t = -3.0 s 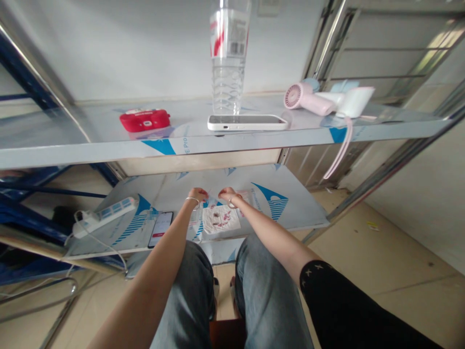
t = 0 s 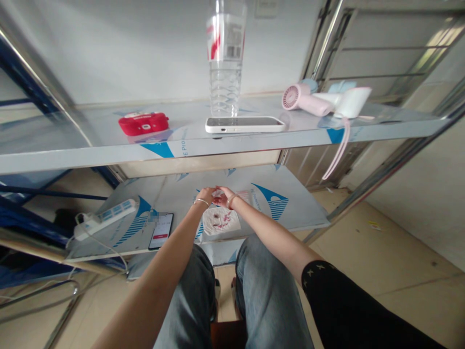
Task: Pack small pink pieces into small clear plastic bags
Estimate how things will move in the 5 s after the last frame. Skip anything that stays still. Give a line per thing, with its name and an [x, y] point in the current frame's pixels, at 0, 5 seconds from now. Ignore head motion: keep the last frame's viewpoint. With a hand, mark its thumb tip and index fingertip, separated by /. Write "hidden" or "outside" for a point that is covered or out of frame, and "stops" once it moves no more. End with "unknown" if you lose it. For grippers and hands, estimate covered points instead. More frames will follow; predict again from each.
small clear plastic bag: [217, 195] [230, 188]
right hand: [216, 188]/[214, 191] [223, 192]/[226, 185]

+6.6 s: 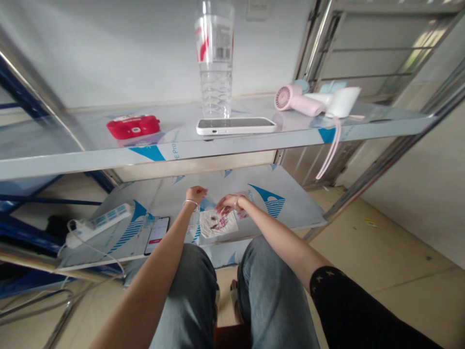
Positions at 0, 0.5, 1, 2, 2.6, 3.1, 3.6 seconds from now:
right hand: [216, 210]/[216, 211] [219, 201]/[220, 201] [218, 197]/[220, 195] [217, 204]/[218, 204] [220, 202]/[218, 202] [219, 205]/[218, 205] [218, 204]/[215, 204]

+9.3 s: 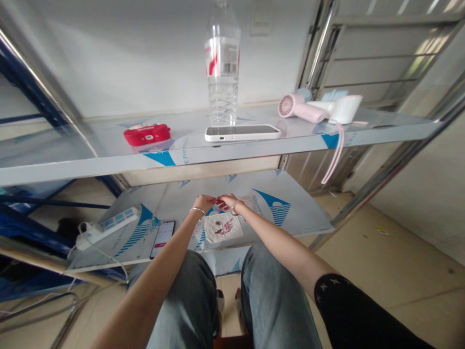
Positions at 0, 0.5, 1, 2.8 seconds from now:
left hand: [215, 201]/[217, 202] [218, 205]/[221, 207] [216, 207]/[216, 211] [217, 204]/[218, 197]

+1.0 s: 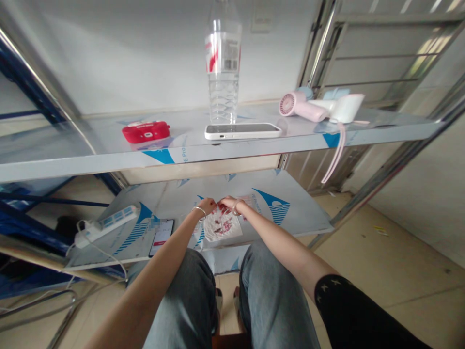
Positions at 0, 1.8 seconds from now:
left hand: [215, 206]/[216, 210] [216, 203]/[217, 196]

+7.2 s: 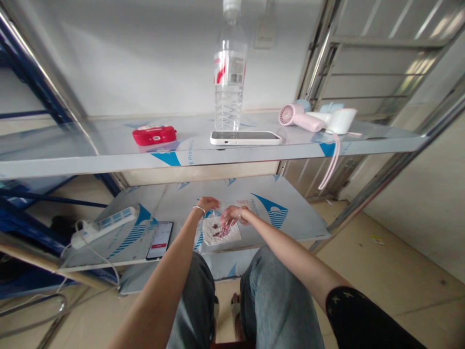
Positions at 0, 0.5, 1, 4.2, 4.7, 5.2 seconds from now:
right hand: [222, 223]/[223, 223] [228, 221]/[228, 220] [229, 218]/[229, 216] [221, 208]/[219, 209] [221, 205]/[220, 206] [219, 211]/[219, 212]

